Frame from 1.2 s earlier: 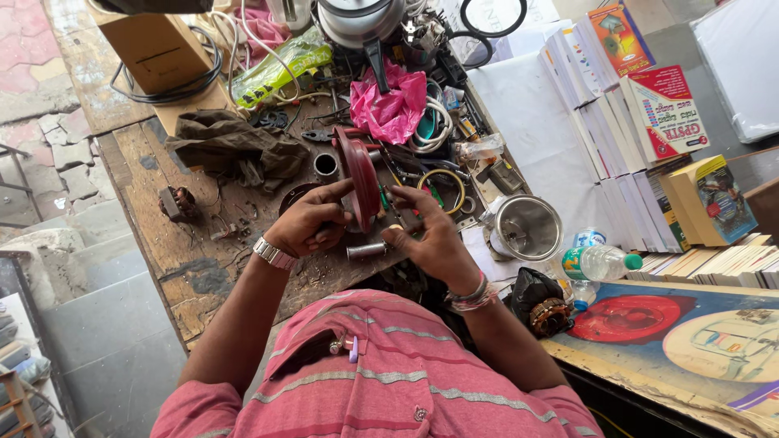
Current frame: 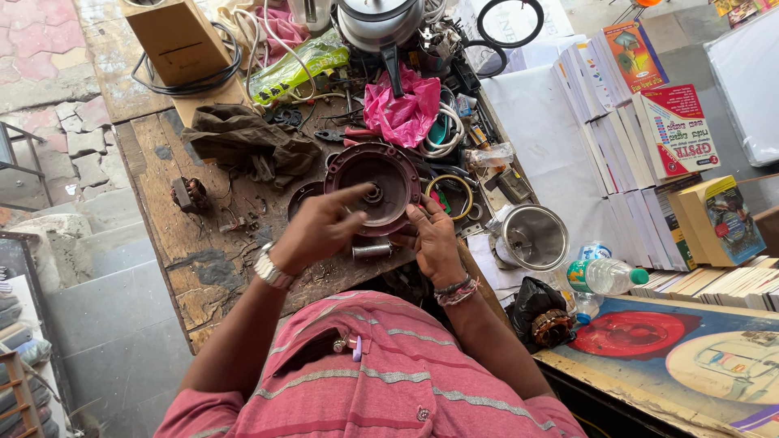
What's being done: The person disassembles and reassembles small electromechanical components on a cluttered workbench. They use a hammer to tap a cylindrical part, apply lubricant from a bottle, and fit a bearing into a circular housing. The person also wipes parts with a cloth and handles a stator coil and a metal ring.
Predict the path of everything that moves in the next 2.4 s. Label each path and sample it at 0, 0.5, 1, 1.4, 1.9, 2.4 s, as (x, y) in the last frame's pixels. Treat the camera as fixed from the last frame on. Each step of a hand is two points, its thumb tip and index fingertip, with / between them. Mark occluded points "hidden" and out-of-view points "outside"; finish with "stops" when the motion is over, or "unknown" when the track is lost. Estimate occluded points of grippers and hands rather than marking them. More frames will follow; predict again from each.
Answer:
dirty olive-brown cloth: (250, 142) (250, 142) (250, 142) (264, 136) (302, 258) (317, 274)
left hand: (359, 217)/(363, 186) (317, 216)/(312, 186) (264, 175)/(222, 141) (239, 119)/(243, 120) (286, 265)/(306, 259) (311, 281)/(312, 273)
right hand: (411, 206)/(406, 193) (408, 216)/(399, 211) (403, 274)/(399, 268) (382, 270)/(379, 264) (305, 272)/(300, 252) (330, 301)/(326, 279)

